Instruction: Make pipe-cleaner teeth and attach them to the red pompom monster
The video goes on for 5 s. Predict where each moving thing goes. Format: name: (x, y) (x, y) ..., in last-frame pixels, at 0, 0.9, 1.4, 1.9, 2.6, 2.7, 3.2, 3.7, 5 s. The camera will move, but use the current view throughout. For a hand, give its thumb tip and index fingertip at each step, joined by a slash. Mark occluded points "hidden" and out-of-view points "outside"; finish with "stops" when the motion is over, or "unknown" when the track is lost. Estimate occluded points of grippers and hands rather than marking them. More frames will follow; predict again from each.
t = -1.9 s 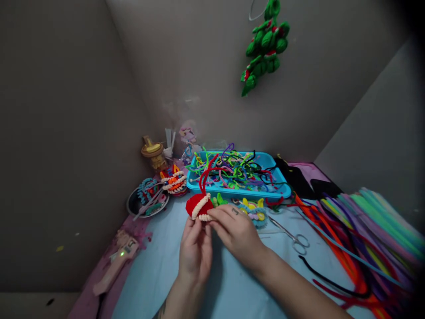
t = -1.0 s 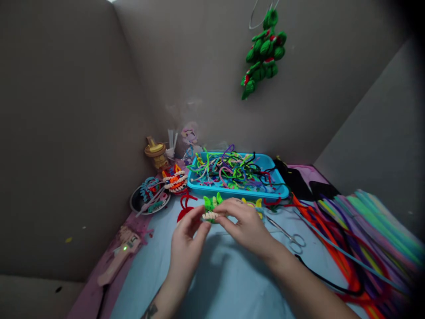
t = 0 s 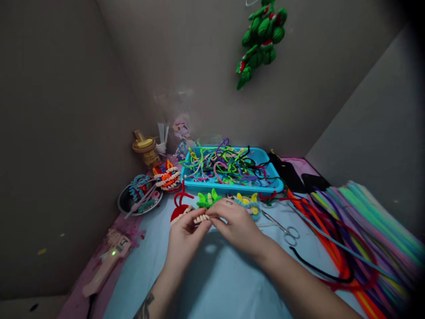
left hand: (207, 220)/(206, 213) (206, 218)/(204, 215) (204, 218)/(203, 218) (205, 217)/(203, 215) (203, 217)/(200, 217) (203, 217)/(199, 217) (202, 218)/(201, 217) (202, 217)/(201, 217) (207, 220)/(208, 219)

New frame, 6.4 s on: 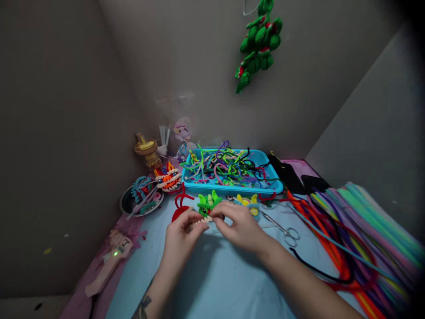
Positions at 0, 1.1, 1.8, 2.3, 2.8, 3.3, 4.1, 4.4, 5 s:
red pompom monster: (182, 215) (182, 215) (182, 215) (182, 215) (184, 219) (189, 217) (189, 202) (191, 207) (193, 208)
cream coiled pipe-cleaner teeth strip: (205, 220) (205, 216) (207, 214) (206, 215) (204, 220) (202, 231) (212, 207) (210, 219) (212, 222)
left hand: (207, 224)/(205, 221) (199, 220)/(198, 214) (196, 218)/(196, 215) (172, 210)/(172, 207) (191, 226)/(177, 202) (184, 220)/(183, 202) (181, 212)/(177, 204) (192, 214)/(188, 206) (195, 220)/(192, 208)
right hand: (215, 217)/(209, 222) (210, 217)/(205, 214) (214, 213)/(211, 215) (209, 216)/(203, 215) (208, 218)/(204, 222) (202, 229)/(200, 233) (210, 208)/(209, 211) (205, 221)/(199, 218) (207, 221)/(205, 225)

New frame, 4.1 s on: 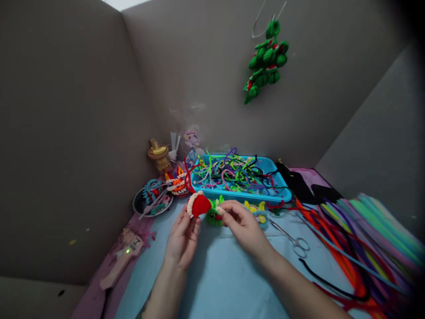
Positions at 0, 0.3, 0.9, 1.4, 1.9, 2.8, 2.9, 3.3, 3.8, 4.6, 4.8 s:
red pompom monster: (199, 205) (202, 209) (204, 210) (204, 210) (201, 209) (211, 209) (211, 209) (211, 208) (215, 210) (211, 209) (211, 209)
cream coiled pipe-cleaner teeth strip: (220, 211) (219, 222) (221, 225) (222, 228) (220, 247) (216, 243) (215, 243) (213, 246) stops
left hand: (190, 215)/(187, 206) (201, 217)/(198, 208) (204, 222)/(201, 211) (206, 223)/(202, 213) (203, 221)/(199, 212) (209, 220)/(203, 210) (209, 220)/(203, 210) (209, 221)/(203, 212) (208, 220)/(203, 211) (209, 220)/(204, 213) (210, 222)/(205, 215)
right hand: (219, 211)/(217, 215) (213, 224)/(208, 220) (216, 224)/(214, 228) (214, 225)/(213, 228) (210, 223)/(211, 225) (212, 223)/(220, 222) (212, 222)/(219, 221) (210, 223)/(211, 216) (210, 223)/(210, 219) (210, 224)/(208, 220) (211, 220)/(208, 218)

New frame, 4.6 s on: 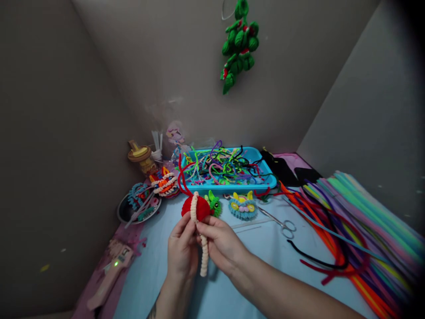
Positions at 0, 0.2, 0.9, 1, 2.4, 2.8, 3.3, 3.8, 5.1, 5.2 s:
red pompom monster: (195, 209) (195, 209) (195, 209) (192, 209) (191, 209) (181, 206) (188, 206) (191, 211) stops
cream coiled pipe-cleaner teeth strip: (205, 249) (203, 246) (199, 240) (196, 239) (197, 234) (195, 238) (204, 203) (165, 240) (202, 209) (202, 208)
left hand: (195, 221)/(191, 213) (197, 222)/(193, 215) (198, 223)/(192, 216) (197, 222)/(191, 215) (194, 220)/(190, 212) (183, 217)/(179, 208) (190, 220)/(183, 207) (192, 220)/(185, 208) (191, 224)/(182, 211) (189, 224)/(180, 210)
right hand: (195, 224)/(195, 220) (196, 220)/(195, 218) (196, 226)/(199, 224) (195, 223)/(197, 224) (197, 223)/(200, 226) (186, 243)/(194, 223) (212, 206)/(206, 196) (214, 205)/(214, 200) stops

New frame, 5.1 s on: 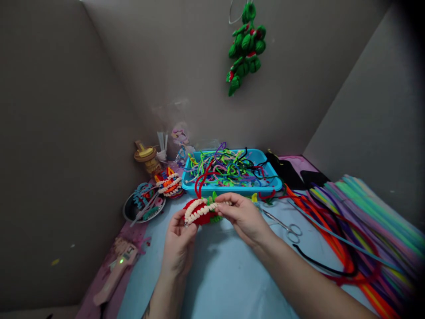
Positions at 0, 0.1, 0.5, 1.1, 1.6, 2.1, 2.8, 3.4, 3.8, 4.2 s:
red pompom monster: (197, 212) (197, 212) (195, 208) (193, 212) (193, 217) (190, 217) (191, 217) (195, 218) stops
cream coiled pipe-cleaner teeth strip: (207, 209) (207, 209) (204, 211) (200, 214) (198, 217) (192, 219) (193, 220) (195, 226) stops
left hand: (196, 224)/(186, 211) (194, 224)/(185, 210) (191, 224)/(182, 210) (186, 220)/(183, 207) (183, 222)/(186, 208) (180, 223)/(182, 210) (187, 220)/(185, 209) (197, 224)/(186, 215) stops
right hand: (216, 205)/(217, 201) (216, 206)/(217, 202) (212, 211)/(214, 207) (210, 214)/(210, 209) (206, 215)/(209, 216) (204, 219)/(207, 221) (202, 219)/(206, 219) (203, 224)/(198, 224) (204, 226)/(200, 227) (205, 228)/(200, 229)

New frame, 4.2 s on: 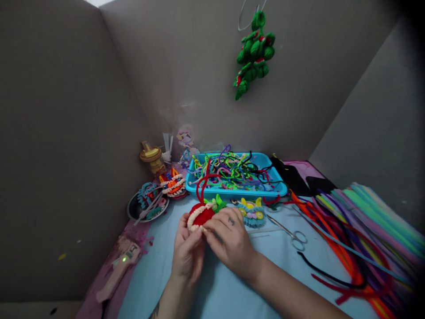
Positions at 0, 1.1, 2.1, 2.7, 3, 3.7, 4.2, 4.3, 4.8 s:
red pompom monster: (201, 218) (196, 219) (202, 211) (193, 211) (196, 211) (196, 211) (194, 211) (195, 212) (200, 218)
cream coiled pipe-cleaner teeth strip: (199, 229) (198, 222) (199, 221) (193, 217) (197, 219) (196, 220) (195, 223) (196, 226) (199, 236)
left hand: (201, 229)/(190, 215) (194, 224)/(193, 212) (198, 221)/(195, 208) (187, 216)/(183, 207) (190, 217)/(187, 208) (193, 219)/(188, 207) (186, 223)/(179, 214) (186, 224)/(179, 212) (185, 228)/(183, 218)
right hand: (209, 230)/(204, 230) (209, 220)/(209, 221) (208, 219)/(214, 219) (209, 222)/(210, 218) (214, 220)/(212, 218) (213, 222)/(208, 227) (210, 215)/(212, 223) (210, 217)/(213, 224) (214, 233)/(219, 232)

